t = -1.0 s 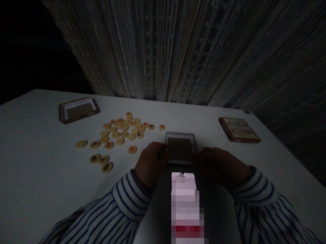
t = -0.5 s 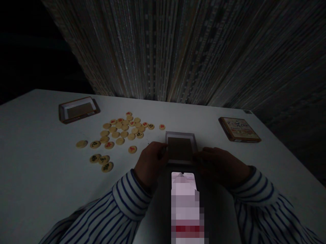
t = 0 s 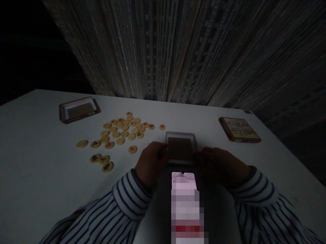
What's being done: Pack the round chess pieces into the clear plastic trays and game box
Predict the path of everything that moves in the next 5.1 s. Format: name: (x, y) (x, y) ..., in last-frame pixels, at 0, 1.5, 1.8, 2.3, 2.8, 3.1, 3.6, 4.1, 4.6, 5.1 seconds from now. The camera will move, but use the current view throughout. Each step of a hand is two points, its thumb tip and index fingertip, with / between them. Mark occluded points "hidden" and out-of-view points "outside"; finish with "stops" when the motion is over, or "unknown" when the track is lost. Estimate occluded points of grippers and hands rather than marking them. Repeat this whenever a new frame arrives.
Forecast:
left hand: (167, 151)/(169, 146) (164, 145)/(165, 142) (166, 146)/(166, 142) (166, 146)/(166, 142) (168, 146)/(167, 143) (168, 145)/(167, 142) (167, 145)/(166, 141) (161, 145)/(162, 142) (135, 132)/(139, 128) (107, 136)/(114, 130)
right hand: (200, 165)/(192, 159) (204, 149)/(201, 148) (202, 147)/(199, 148) (204, 146)/(199, 147) (203, 147)/(199, 146) (204, 145)/(199, 144) (205, 145)/(201, 144) (208, 140)/(204, 139) (195, 138)/(191, 136) (168, 138)/(164, 139)

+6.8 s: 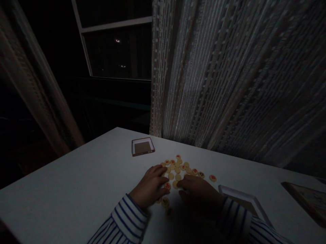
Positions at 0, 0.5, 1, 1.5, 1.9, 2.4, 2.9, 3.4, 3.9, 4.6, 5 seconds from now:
round wooden chess piece with red character: (167, 186) (168, 180) (169, 177) (171, 177) (172, 178) (175, 180) (177, 180) (181, 183) (205, 191) (233, 192) (251, 197)
left hand: (169, 193)/(171, 183) (169, 184)/(173, 176) (170, 180)/(173, 174) (172, 181)/(174, 173) (174, 182)/(176, 175) (176, 184)/(180, 176) (177, 185)/(181, 177) (182, 190)/(184, 181) (208, 199)/(211, 188) (237, 200)/(237, 187) (255, 205)/(254, 193)
right hand: (183, 193)/(177, 188) (184, 193)/(178, 189) (187, 192)/(179, 187) (195, 193)/(187, 186) (210, 189)/(200, 183) (228, 208)/(216, 199) (260, 223)/(243, 209) (262, 224)/(248, 214) (271, 228)/(255, 216) (287, 231)/(272, 218) (293, 226)/(278, 214)

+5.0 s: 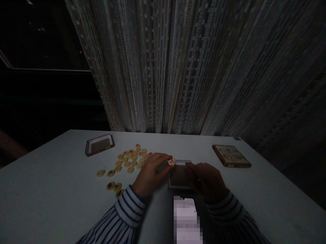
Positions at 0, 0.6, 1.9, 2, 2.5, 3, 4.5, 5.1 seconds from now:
left hand: (171, 166)/(174, 158) (175, 176)/(176, 172) (173, 179)/(175, 172) (173, 179)/(176, 172) (168, 175)/(171, 170) stops
right hand: (189, 172)/(186, 167) (187, 173)/(184, 171) (179, 180)/(174, 172) (179, 180)/(174, 172) (183, 174)/(181, 173) (190, 178)/(186, 175) (187, 183)/(187, 185) (187, 184)/(186, 185)

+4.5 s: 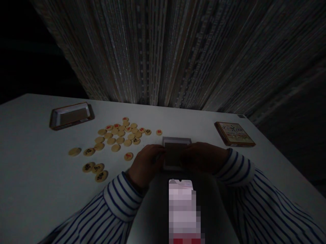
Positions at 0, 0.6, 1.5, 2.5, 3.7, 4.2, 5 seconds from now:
left hand: (163, 155)/(166, 151) (163, 156)/(166, 151) (163, 156)/(167, 153) (163, 155)/(166, 153) (162, 156)/(166, 153) (163, 156)/(166, 153) (165, 170)/(166, 148)
right hand: (185, 164)/(185, 165) (186, 165)/(184, 165) (187, 164)/(184, 168) (189, 163)/(187, 165) (191, 162)/(188, 165) (188, 165)/(183, 166) (200, 162)/(193, 146)

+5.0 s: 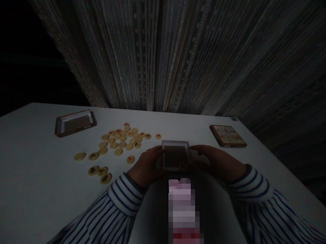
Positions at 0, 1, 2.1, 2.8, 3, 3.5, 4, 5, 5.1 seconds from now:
left hand: (166, 171)/(166, 151) (166, 166)/(167, 152) (136, 152)/(138, 150) (107, 130)/(112, 130) (108, 136)/(113, 135) (101, 150)/(111, 145) unknown
right hand: (197, 163)/(190, 148) (198, 159)/(195, 151) (204, 146)/(200, 142) (144, 143)/(142, 141) (138, 142)/(135, 140) (124, 150)/(124, 149) (117, 155)/(119, 152) (115, 153)/(117, 151) (115, 154)/(116, 151)

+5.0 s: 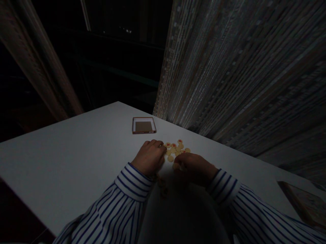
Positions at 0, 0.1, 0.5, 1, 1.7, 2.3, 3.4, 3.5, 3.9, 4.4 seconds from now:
round wooden chess piece with black character: (176, 166) (176, 165) (176, 163) (176, 164) (172, 167) (164, 171) stops
left hand: (162, 155)/(166, 151) (162, 155)/(166, 151) (162, 154)/(165, 150) (162, 154)/(165, 150) (158, 151)/(160, 147) (157, 151)/(160, 147) (166, 156)/(165, 151) (165, 153)/(164, 150) stops
right hand: (177, 169)/(177, 167) (178, 169)/(176, 166) (178, 168)/(172, 164) (178, 169)/(175, 163) (174, 172)/(173, 170) (166, 176)/(165, 172) (187, 166)/(185, 163) (186, 167)/(184, 163) (185, 168)/(182, 164) (186, 170)/(182, 165)

